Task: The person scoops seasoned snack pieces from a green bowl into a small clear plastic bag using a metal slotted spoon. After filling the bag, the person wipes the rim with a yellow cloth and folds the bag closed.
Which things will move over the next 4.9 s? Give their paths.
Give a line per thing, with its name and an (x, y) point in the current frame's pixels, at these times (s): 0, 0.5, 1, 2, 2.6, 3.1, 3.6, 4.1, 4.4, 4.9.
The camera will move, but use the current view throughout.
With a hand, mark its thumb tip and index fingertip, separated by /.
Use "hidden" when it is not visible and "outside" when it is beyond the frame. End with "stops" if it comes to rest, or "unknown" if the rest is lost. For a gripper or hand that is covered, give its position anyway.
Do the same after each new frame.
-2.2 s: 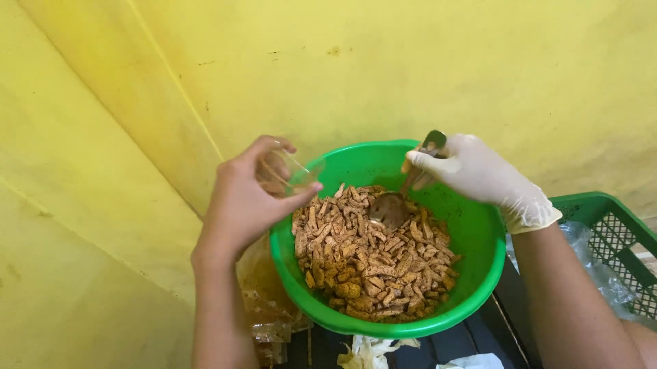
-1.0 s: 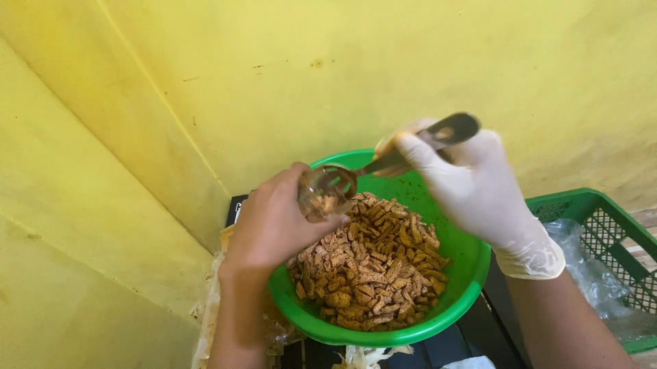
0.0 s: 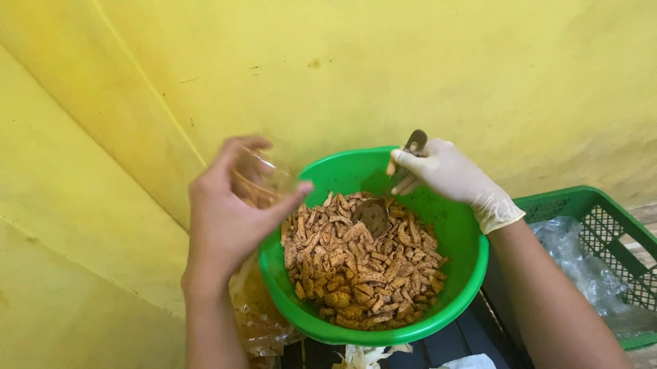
metal slotted spoon: (391, 190) (390, 184) (387, 186) (410, 125) (390, 197) (399, 181) (407, 172) (404, 147) (393, 138) (388, 185)
small clear plastic bag: (260, 184) (300, 202) (297, 208) (276, 187) (256, 181) (300, 198) (311, 204) (318, 202) (306, 196) (304, 195)
left hand: (309, 192)/(273, 150) (331, 225)/(304, 185) (325, 236)/(295, 182) (316, 198)/(283, 158) (305, 182)/(274, 147) (330, 216)/(303, 184) (335, 229)/(310, 183) (335, 228)/(306, 189) (336, 214)/(303, 192) (332, 211)/(296, 173)
right hand: (392, 155)/(390, 177) (396, 149)/(392, 171) (399, 144)/(393, 166) (457, 87)/(432, 107) (387, 172)/(387, 192) (407, 139)/(404, 163) (426, 129)/(418, 151) (434, 101)/(420, 130) (423, 108)/(404, 125) (387, 169)/(387, 186)

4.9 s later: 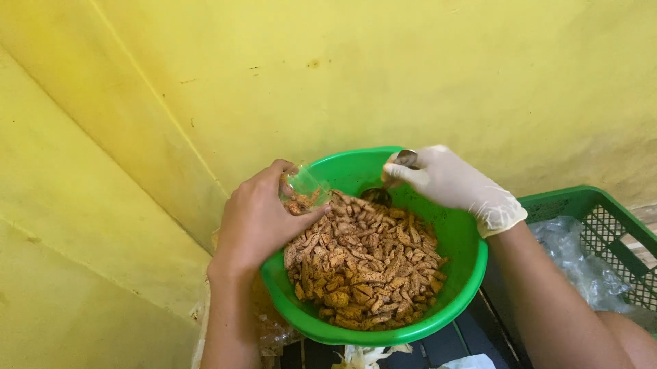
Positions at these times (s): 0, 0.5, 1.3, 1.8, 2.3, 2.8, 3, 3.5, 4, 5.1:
metal slotted spoon: (387, 184) (396, 174) (393, 174) (389, 185) (407, 157) (367, 151) (395, 123) (416, 117) (379, 188) (396, 181)
small clear plastic bag: (303, 195) (304, 196) (308, 198) (308, 199) (313, 203) (298, 190) (278, 178) (219, 182) (258, 185) (296, 205)
left hand: (331, 211)/(295, 173) (331, 211)/(296, 180) (333, 220)/(303, 183) (333, 225)/(300, 182) (331, 231)/(303, 187) (333, 203)/(294, 171) (317, 188)/(277, 151) (252, 153)/(218, 130) (299, 193)/(274, 156) (328, 229)/(299, 182)
right hand: (386, 169)/(386, 186) (406, 139)/(399, 161) (400, 139)/(393, 164) (392, 149)/(387, 176) (434, 114)/(420, 138) (392, 131)/(376, 145) (435, 103)/(411, 111) (456, 83)/(431, 104) (380, 163)/(378, 179) (410, 136)/(402, 161)

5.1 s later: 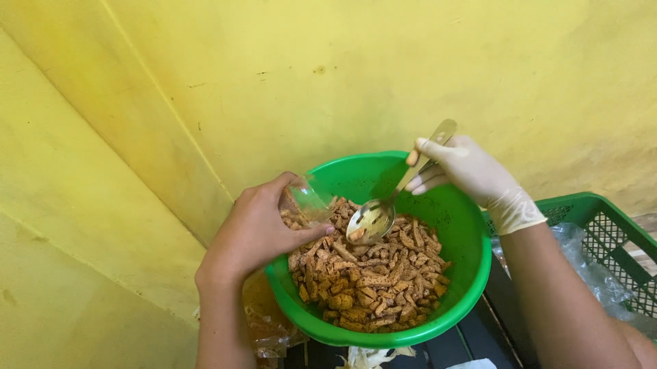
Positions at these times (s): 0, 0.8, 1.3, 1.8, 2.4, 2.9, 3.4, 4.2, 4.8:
metal slotted spoon: (401, 186) (423, 123) (390, 177) (398, 180) (398, 195) (392, 190) (402, 170) (389, 195) (389, 197)
small clear plastic bag: (303, 207) (285, 188) (275, 183) (286, 182) (293, 189) (296, 190) (296, 203) (300, 204) (305, 209)
left hand: (335, 232)/(306, 185) (327, 200)/(294, 162) (323, 186)/(285, 151) (326, 192)/(293, 158) (330, 199)/(298, 166) (330, 201)/(298, 167) (327, 225)/(298, 191) (329, 231)/(299, 189) (330, 237)/(301, 194)
right hand: (415, 141)/(407, 166) (472, 88)/(445, 108) (389, 162)/(387, 170) (405, 154)/(396, 173) (407, 158)/(401, 179) (402, 158)/(395, 176) (426, 131)/(412, 150) (393, 165)/(388, 186) (398, 161)/(394, 182)

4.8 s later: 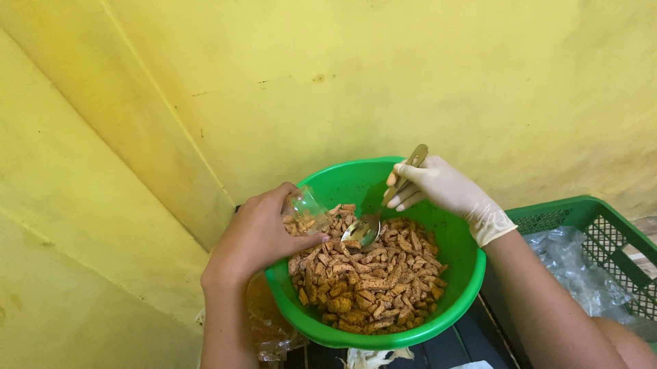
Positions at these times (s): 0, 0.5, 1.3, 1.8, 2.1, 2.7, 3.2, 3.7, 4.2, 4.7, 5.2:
metal slotted spoon: (386, 202) (385, 202) (385, 202) (385, 201) (385, 201) (385, 200) (385, 200) (385, 200) (385, 200) (405, 159) (401, 147)
small clear plastic bag: (303, 214) (304, 216) (306, 217) (306, 217) (306, 217) (306, 218) (306, 219) (307, 219) (307, 219) (308, 216) (285, 201)
left hand: (328, 242)/(299, 200) (325, 244)/(300, 201) (324, 245)/(302, 201) (325, 247)/(301, 203) (325, 247)/(302, 204) (328, 247)/(302, 204) (327, 249)/(301, 204) (326, 248)/(302, 203) (329, 247)/(302, 205) (327, 246)/(299, 204) (320, 220)/(291, 185)
right hand: (394, 167)/(390, 188) (393, 167)/(389, 188) (393, 167)/(388, 189) (393, 167)/(389, 190) (393, 167)/(389, 190) (392, 167)/(387, 190) (393, 167)/(386, 190) (392, 168)/(386, 190) (393, 166)/(386, 189) (437, 125)/(417, 144) (431, 120)/(407, 137)

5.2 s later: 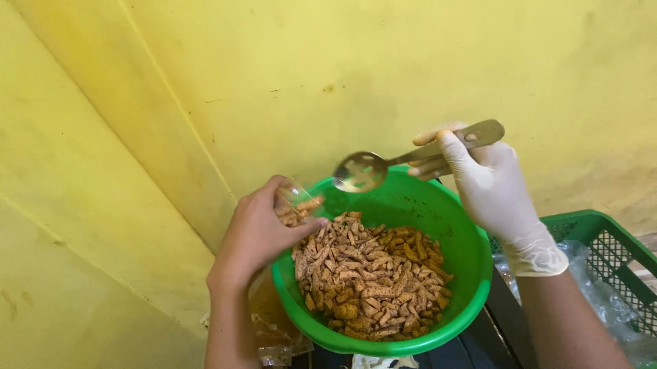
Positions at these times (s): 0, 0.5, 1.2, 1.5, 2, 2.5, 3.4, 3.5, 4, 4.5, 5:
metal slotted spoon: (411, 157) (402, 200) (403, 201) (414, 184) (393, 166) (396, 196) (390, 206) (390, 205) (386, 213) (414, 161) (396, 149)
small clear plastic bag: (296, 206) (246, 192) (293, 205) (302, 216) (305, 210) (264, 192) (288, 202) (290, 201) (292, 205) (301, 214) (282, 197)
left hand: (329, 225)/(301, 191) (289, 186)/(256, 157) (331, 221)/(305, 185) (333, 234)/(308, 206) (340, 230)/(309, 199) (306, 197)/(274, 163) (328, 216)/(296, 186) (328, 217)/(297, 186) (328, 223)/(297, 188) (330, 236)/(303, 213) (323, 205)/(292, 171)
right hand: (442, 132)/(417, 147) (403, 187)/(402, 200) (414, 166)/(406, 188) (439, 145)/(423, 169) (429, 144)/(404, 160) (405, 169)/(395, 188) (402, 168)/(394, 192) (405, 166)/(396, 189) (396, 177)/(390, 198) (458, 124)/(434, 146) (441, 143)/(417, 142)

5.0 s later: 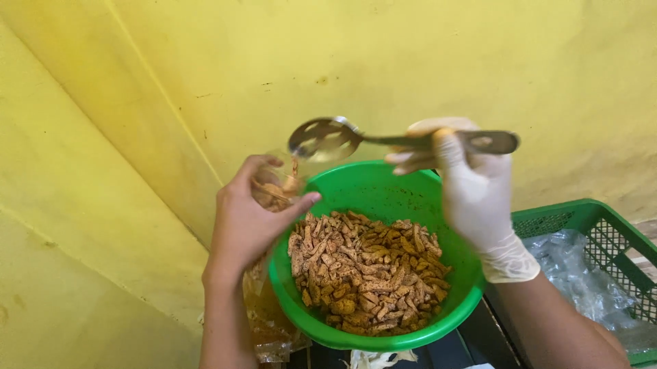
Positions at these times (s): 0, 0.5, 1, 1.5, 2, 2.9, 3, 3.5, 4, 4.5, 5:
metal slotted spoon: (390, 140) (400, 191) (390, 201) (392, 206) (414, 160) (385, 191) (385, 192) (393, 202) (398, 193) (363, 176) (404, 174)
small clear plastic bag: (275, 193) (229, 182) (255, 189) (265, 196) (298, 210) (291, 207) (290, 206) (291, 207) (295, 215) (296, 204) (256, 191)
left hand: (317, 200)/(286, 167) (267, 168)/(233, 147) (297, 186)/(265, 161) (308, 197)/(277, 171) (331, 234)/(302, 200) (323, 224)/(295, 199) (323, 224)/(294, 199) (325, 230)/(288, 194) (324, 241)/(290, 201) (327, 224)/(294, 193) (299, 194)/(268, 164)
right hand: (437, 133)/(412, 133) (404, 164)/(399, 186) (397, 166)/(392, 190) (398, 169)/(394, 195) (452, 119)/(433, 142) (394, 175)/(384, 186) (393, 175)/(386, 191) (401, 163)/(394, 193) (418, 152)/(408, 179) (394, 162)/(374, 171) (420, 144)/(405, 164)

